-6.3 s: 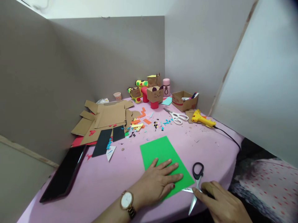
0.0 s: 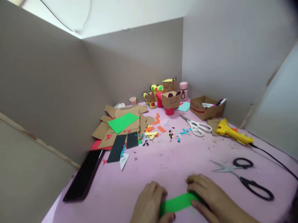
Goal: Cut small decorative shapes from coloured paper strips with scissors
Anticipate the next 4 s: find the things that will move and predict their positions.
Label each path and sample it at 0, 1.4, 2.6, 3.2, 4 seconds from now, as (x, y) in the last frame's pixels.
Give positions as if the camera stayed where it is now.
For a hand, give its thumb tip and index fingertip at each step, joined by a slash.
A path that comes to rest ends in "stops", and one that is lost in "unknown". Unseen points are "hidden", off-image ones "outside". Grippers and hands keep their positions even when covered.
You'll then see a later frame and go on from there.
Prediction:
green paper strip: (179, 203) (188, 214) (185, 212) (189, 206) (180, 212)
left hand: (170, 220)/(170, 205) (175, 220)/(180, 222) (162, 213)/(166, 203) outside/(184, 215) outside/(164, 218)
right hand: (196, 204)/(189, 199) (202, 215)/(198, 219) (207, 205)/(210, 211) outside/(178, 221) (210, 221)/(198, 202)

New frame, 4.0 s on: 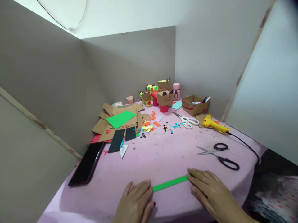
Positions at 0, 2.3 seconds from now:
green paper strip: (170, 183) (170, 134)
left hand: (154, 202)/(158, 188) (160, 138)/(158, 146)
right hand: (193, 187)/(185, 177) (175, 126)/(176, 135)

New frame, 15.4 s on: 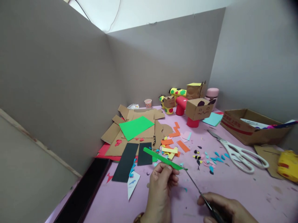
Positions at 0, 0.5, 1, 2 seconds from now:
black-handled scissors: hidden hidden (229, 189) (262, 165)
green paper strip: (164, 160) (178, 177) (186, 190) (215, 158)
left hand: (173, 165)/(171, 172) (188, 181)/(184, 182) (203, 195)/(197, 201) (186, 220)/outside

